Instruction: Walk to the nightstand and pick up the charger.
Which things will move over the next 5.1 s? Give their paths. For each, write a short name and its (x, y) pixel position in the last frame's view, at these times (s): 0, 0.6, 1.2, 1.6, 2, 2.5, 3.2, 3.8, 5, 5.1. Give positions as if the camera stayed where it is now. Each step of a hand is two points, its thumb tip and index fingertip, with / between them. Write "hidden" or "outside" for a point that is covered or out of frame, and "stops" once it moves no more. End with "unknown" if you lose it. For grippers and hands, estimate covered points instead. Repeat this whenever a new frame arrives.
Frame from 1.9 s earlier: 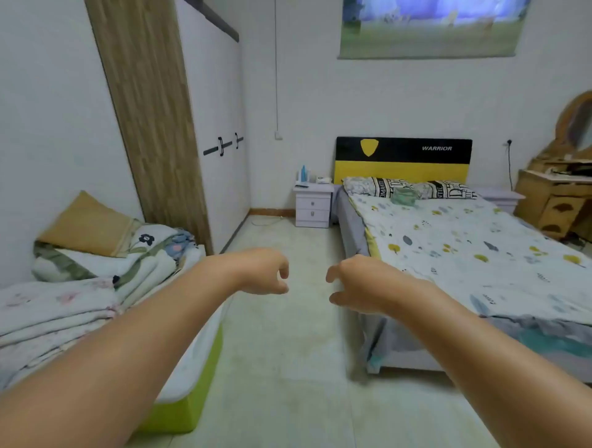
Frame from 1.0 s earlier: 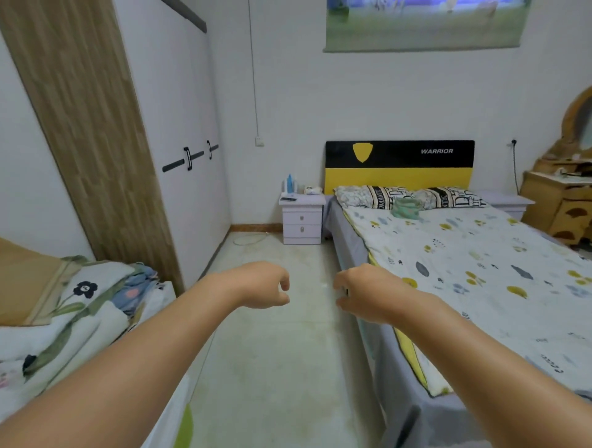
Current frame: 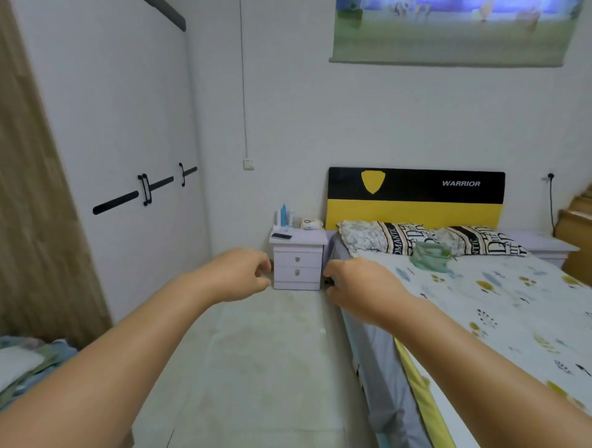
left hand: (269, 277)/(270, 268) (292, 213)/(294, 209) (284, 203)/(284, 201) (290, 197)/(290, 196) (298, 190)/(298, 190) (286, 189)/(286, 189) (278, 195)/(278, 196) (275, 213)/(276, 215) (269, 227)/(268, 228) (268, 223)/(268, 225)
right hand: (331, 279)/(326, 269) (327, 213)/(321, 208) (309, 200)/(305, 197) (309, 192)/(306, 187) (314, 190)/(312, 189) (302, 188)/(300, 189) (291, 191)/(289, 192) (287, 210)/(286, 212) (275, 223)/(277, 221) (275, 218)/(277, 216)

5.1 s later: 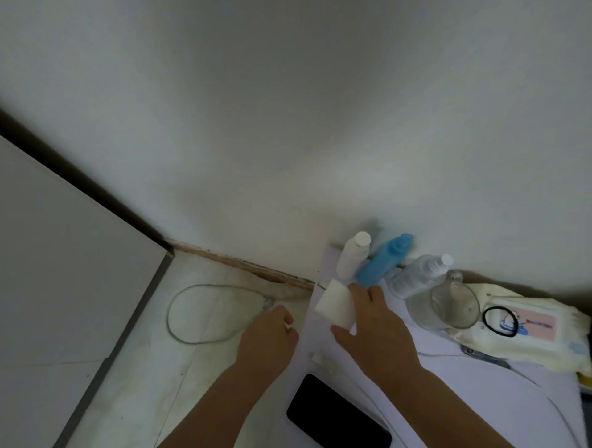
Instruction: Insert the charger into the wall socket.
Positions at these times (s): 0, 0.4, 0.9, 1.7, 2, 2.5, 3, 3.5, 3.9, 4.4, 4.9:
white charger plug: (337, 305) (348, 261) hidden hidden hidden hidden hidden hidden hidden hidden hidden
white charging cable: (544, 392) (497, 355) (436, 318) (292, 231) (259, 227) (200, 204) (180, 196) (184, 188) (182, 188) (179, 195) (166, 190)
left hand: (288, 321)/(289, 313) (269, 292)/(273, 288) (127, 266)/(138, 240) unknown
right hand: (326, 320)/(343, 284) (327, 288)/(356, 231) unknown

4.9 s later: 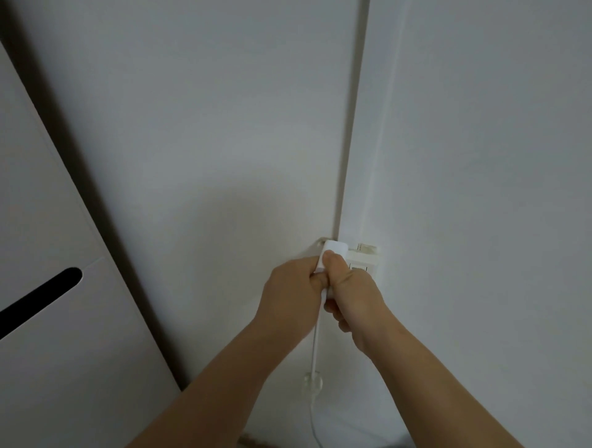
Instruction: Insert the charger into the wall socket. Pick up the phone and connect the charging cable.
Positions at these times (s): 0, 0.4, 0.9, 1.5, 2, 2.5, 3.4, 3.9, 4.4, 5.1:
white charger plug: (333, 254) (331, 260) (331, 266) (331, 266) (331, 266) hidden hidden hidden hidden hidden
white charging cable: (313, 419) (324, 442) outside outside outside outside outside outside outside outside
left hand: (321, 267)/(330, 292) (317, 275)/(322, 288) (296, 328)/(302, 331) (288, 446)/outside outside outside outside outside outside outside
right hand: (324, 255)/(320, 290) (330, 252)/(328, 296) (352, 321)/(349, 329) (399, 447)/outside outside outside outside outside outside outside

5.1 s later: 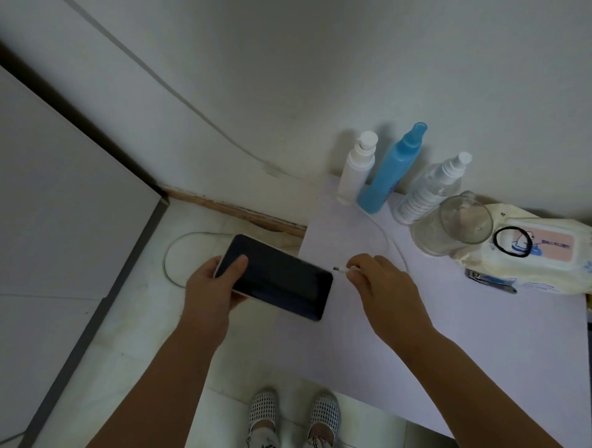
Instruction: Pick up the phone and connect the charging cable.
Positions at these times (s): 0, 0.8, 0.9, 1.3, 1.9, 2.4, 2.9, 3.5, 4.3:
white charging cable: (250, 154) (143, 165) (155, 160) (156, 158) (168, 158) (155, 149) (164, 165) (200, 176) (251, 218)
black smartphone: (275, 277) (247, 249) (245, 248) (244, 246) (250, 242) (264, 240) (279, 262) (288, 277) (320, 316)
left hand: (245, 259)/(246, 256) (207, 228)/(220, 230) (206, 229)/(219, 231) (205, 226)/(214, 229) (213, 217)/(221, 219) (197, 197)/(228, 201) (233, 210)/(264, 221) (249, 249)/(281, 248) (271, 292)/(286, 297)
right hand: (347, 266)/(346, 268) (318, 241)/(316, 265) (321, 240)/(319, 264) (318, 241)/(315, 264) (330, 244)/(320, 254) (333, 268)/(321, 276) (353, 259)/(329, 278) (299, 316)/(311, 235) (332, 354)/(336, 304)

